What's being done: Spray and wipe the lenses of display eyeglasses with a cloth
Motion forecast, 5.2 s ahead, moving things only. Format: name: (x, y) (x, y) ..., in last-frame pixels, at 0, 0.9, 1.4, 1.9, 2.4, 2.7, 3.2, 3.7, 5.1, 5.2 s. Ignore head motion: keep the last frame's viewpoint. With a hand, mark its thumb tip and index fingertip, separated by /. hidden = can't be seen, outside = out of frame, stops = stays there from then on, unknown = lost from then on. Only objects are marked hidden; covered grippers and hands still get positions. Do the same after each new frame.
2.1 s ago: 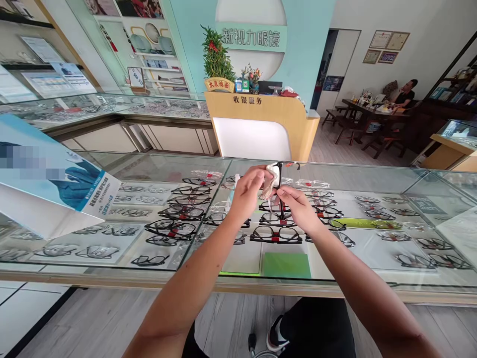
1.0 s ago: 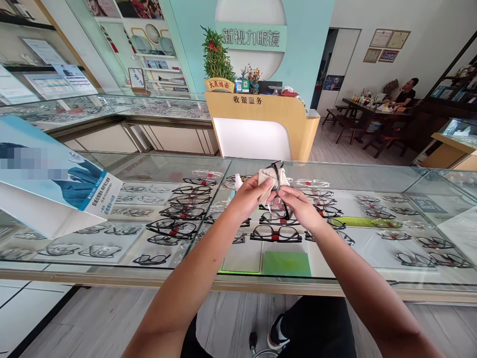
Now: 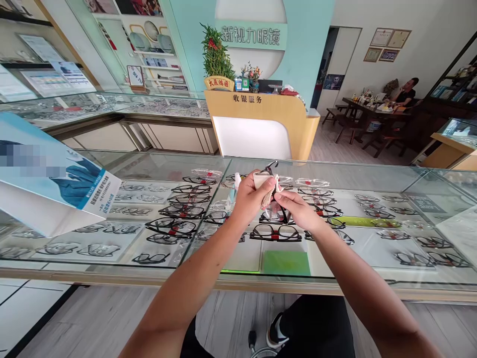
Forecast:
black half-rim eyeglasses: (277, 186) (277, 186) (277, 187) (280, 184) (297, 174) (291, 177) (290, 178) (288, 178) (290, 175) (291, 174)
beige cleaning cloth: (265, 186) (267, 186) (267, 188) (267, 185) (280, 197) (280, 201) (278, 200) (279, 199) (282, 195) (283, 195)
left hand: (277, 177)/(271, 185) (269, 174)/(277, 180) (281, 185)/(270, 185) (265, 169)/(272, 180) (281, 185)/(281, 200) (282, 185)/(274, 204) (287, 185)/(277, 203) (285, 183)/(284, 196) (300, 206)/(293, 193) (300, 201)/(293, 194)
right hand: (274, 194)/(268, 210) (277, 189)/(270, 206) (277, 193)/(269, 213) (282, 186)/(272, 202) (299, 175)/(283, 183) (292, 179)/(274, 184) (292, 178)/(276, 183) (291, 178)/(273, 182) (293, 173)/(274, 181) (294, 173)/(276, 181)

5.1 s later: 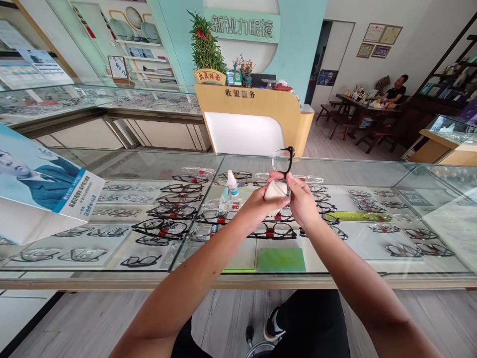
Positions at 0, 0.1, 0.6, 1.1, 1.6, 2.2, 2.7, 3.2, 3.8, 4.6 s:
black half-rim eyeglasses: (284, 173) (285, 172) (287, 172) (288, 171) (288, 171) (284, 173) (284, 174) (284, 173) (282, 175) (309, 162)
beige cleaning cloth: (276, 193) (277, 193) (276, 194) (278, 196) (278, 195) (274, 194) (272, 194) (268, 191) (267, 194) (262, 184)
left hand: (295, 204)/(287, 191) (294, 199)/(287, 192) (273, 172)/(284, 184) (289, 192)/(289, 191) (292, 197)/(286, 188) (289, 189)/(282, 188) (272, 178)/(277, 186) (277, 182)/(277, 181) (280, 185)/(276, 188) (262, 167)/(262, 171)
right hand: (287, 170)/(268, 179) (288, 170)/(270, 178) (289, 171)/(270, 174) (291, 169)/(274, 175) (290, 170)/(275, 177) (286, 174)/(270, 177) (283, 179)/(267, 189) (286, 178)/(271, 177) (280, 180)/(273, 199) (313, 159)/(301, 164)

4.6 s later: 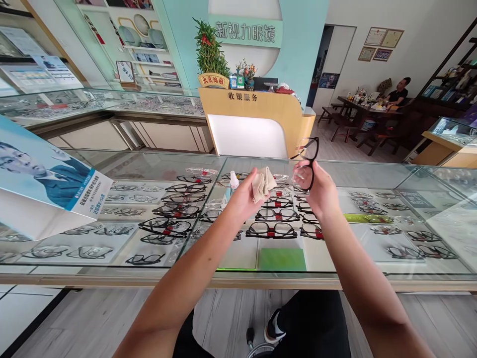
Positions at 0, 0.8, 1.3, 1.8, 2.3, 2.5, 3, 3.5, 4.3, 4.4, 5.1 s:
black half-rim eyeglasses: (309, 163) (304, 168) (298, 174) (294, 175) (293, 175) (290, 179) (301, 169) (301, 169) (298, 169) (299, 169) (283, 177)
beige cleaning cloth: (263, 184) (280, 188) (280, 207) (281, 209) (280, 205) (277, 205) (275, 206) (271, 217) stops
small lens cleaner spray bottle: (234, 184) (234, 184) (234, 184) (234, 184) (234, 184) (234, 184) (234, 184) (234, 184) (233, 179) (235, 172) (240, 178)
left hand: (263, 167)/(264, 172) (270, 188)/(273, 175) (285, 197)/(285, 187) (285, 198)/(278, 196) (281, 189)/(272, 192) (280, 187)/(270, 191) (280, 191)/(272, 186) (264, 190)/(265, 189) (233, 184)/(233, 177) (238, 176)/(237, 168) (221, 147)/(241, 181)
right hand: (313, 160)/(302, 165) (307, 167)/(294, 176) (301, 172)/(290, 183) (296, 173)/(287, 187) (296, 174)/(286, 187) (294, 179)/(283, 192) (303, 168)/(292, 178) (303, 168)/(293, 178) (301, 170)/(291, 178) (300, 169)/(292, 178) (284, 180)/(276, 189)

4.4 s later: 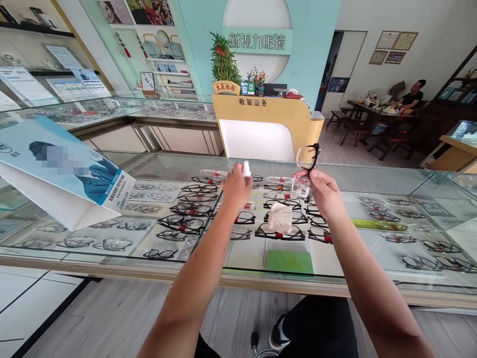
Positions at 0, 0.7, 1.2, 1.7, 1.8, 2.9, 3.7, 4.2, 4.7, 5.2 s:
black half-rim eyeglasses: (308, 171) (293, 178) (296, 176) (300, 175) (303, 175) (351, 144) (305, 112) (298, 111) (301, 116) (299, 112)
small lens cleaner spray bottle: (246, 173) (253, 178) (246, 175) (136, 187) (123, 197) (125, 205) stops
left hand: (248, 178)/(247, 170) (235, 150)/(252, 182) (259, 175)/(250, 183) (149, 186)/(139, 186) (138, 203)/(129, 200) (336, 166)/(334, 105) (296, 131)/(271, 88) (287, 130)/(257, 86) (293, 133)/(260, 91) (289, 127)/(260, 94)
right hand: (310, 172)/(301, 180) (293, 181)/(285, 190) (296, 179)/(286, 185) (304, 176)/(294, 187) (304, 176)/(294, 189) (359, 138)/(358, 172) (316, 134)/(336, 98) (310, 131)/(338, 89) (313, 133)/(336, 96) (311, 130)/(340, 92)

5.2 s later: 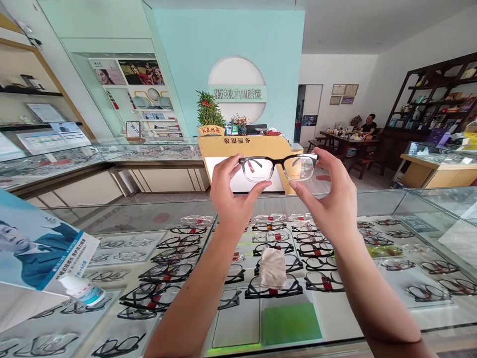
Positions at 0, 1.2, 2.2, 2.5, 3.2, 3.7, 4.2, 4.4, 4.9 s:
left hand: (271, 180)/(242, 155) (270, 179)/(245, 154) (269, 178)/(247, 150) (269, 177)/(247, 149) (271, 180)/(241, 150) (269, 179)/(238, 148) (268, 178)/(243, 147) (267, 177)/(244, 149) (270, 178)/(237, 146)
right hand: (292, 182)/(310, 149) (294, 179)/(309, 148) (292, 180)/(312, 150) (291, 181)/(313, 152) (291, 181)/(305, 149) (291, 181)/(306, 147) (292, 181)/(312, 145) (290, 181)/(311, 143) (326, 162)/(310, 146)

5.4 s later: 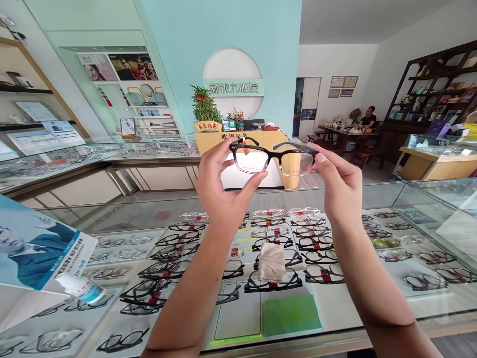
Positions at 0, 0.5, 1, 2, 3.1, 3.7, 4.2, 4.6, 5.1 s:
black half-rim eyeglasses: (274, 159) (274, 160) (279, 162) (274, 169) (273, 168) (266, 199) (237, 234) (236, 237) (236, 239)
left hand: (264, 173)/(232, 139) (264, 171)/(235, 139) (269, 173)/(242, 143) (275, 184)/(259, 150) (280, 175)/(274, 181) (259, 203)/(257, 205) (226, 244)/(228, 237) (225, 246)/(228, 238) (226, 233)/(232, 231)
right hand: (316, 156)/(304, 147) (316, 157)/(304, 149) (320, 159)/(305, 157) (297, 171)/(290, 174) (275, 182)/(265, 177) (281, 192)/(319, 207) (278, 196)/(326, 209) (275, 195)/(320, 214) (276, 192)/(325, 216)

